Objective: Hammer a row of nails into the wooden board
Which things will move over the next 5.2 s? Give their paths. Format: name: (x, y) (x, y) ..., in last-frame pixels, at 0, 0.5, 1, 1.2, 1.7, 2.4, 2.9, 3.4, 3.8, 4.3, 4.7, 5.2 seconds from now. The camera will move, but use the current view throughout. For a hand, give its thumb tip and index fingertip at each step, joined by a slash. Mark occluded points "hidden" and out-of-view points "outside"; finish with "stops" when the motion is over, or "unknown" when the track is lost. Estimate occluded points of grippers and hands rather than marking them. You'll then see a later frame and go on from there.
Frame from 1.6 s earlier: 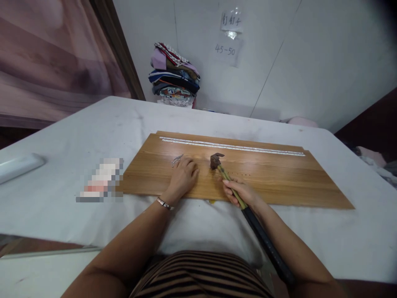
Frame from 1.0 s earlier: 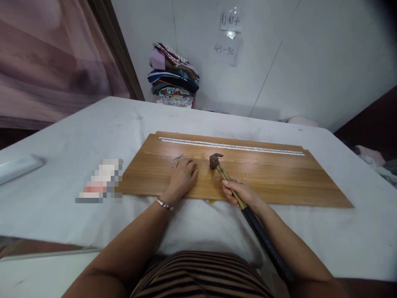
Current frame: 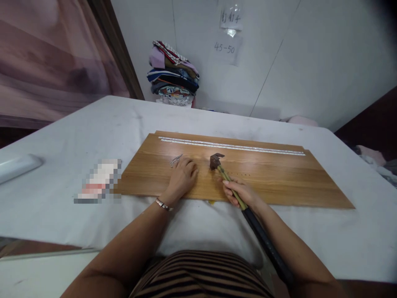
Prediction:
claw hammer with yellow and black handle: (246, 210) (246, 209) (244, 210) (244, 210) (243, 210) (235, 188) (157, 191) (163, 209) (168, 204) stops
left hand: (196, 169)/(197, 168) (196, 170)/(197, 168) (196, 170)/(198, 170) (196, 170)/(198, 169) (197, 171)/(199, 170) (217, 153)/(222, 163) (187, 143)/(185, 157) (196, 164)/(199, 174) (202, 163)/(203, 174) stops
right hand: (221, 182)/(225, 187) (222, 183)/(223, 184) (221, 183)/(221, 185) (221, 183)/(222, 186) (219, 184)/(220, 185) (216, 161)/(217, 163) (246, 159)/(242, 153) (258, 168)/(256, 166) stops

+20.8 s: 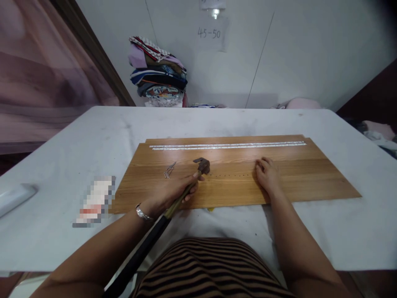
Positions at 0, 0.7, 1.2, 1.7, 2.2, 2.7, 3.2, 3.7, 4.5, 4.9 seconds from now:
claw hammer with yellow and black handle: (166, 217) (221, 166) (250, 186) (251, 203) (252, 205) stops
left hand: (200, 172)/(202, 181) (192, 104)/(201, 120) (227, 137)/(230, 147) (187, 177)/(187, 184) (189, 180)/(188, 186) (176, 169)/(179, 166) (169, 164)/(172, 164) (172, 170)/(174, 174) (192, 183)/(194, 184) (192, 182)/(194, 184)
right hand: (257, 165)/(254, 161) (233, 163)/(222, 161) (225, 153)/(225, 167) (220, 180)/(217, 187) (221, 182)/(219, 188) (221, 184)/(218, 191) (222, 183)/(219, 189) (222, 184)/(219, 190) stops

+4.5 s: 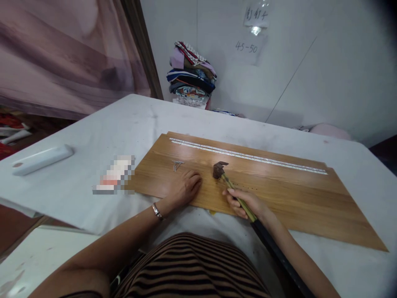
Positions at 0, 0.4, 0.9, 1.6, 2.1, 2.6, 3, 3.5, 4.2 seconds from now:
left hand: (201, 181)/(202, 183) (201, 180)/(202, 183) (201, 180)/(202, 183) (200, 180)/(202, 183) (198, 180)/(199, 184) (183, 163)/(183, 165) (186, 164)/(187, 168) (203, 180)/(203, 184) (202, 180)/(202, 185)

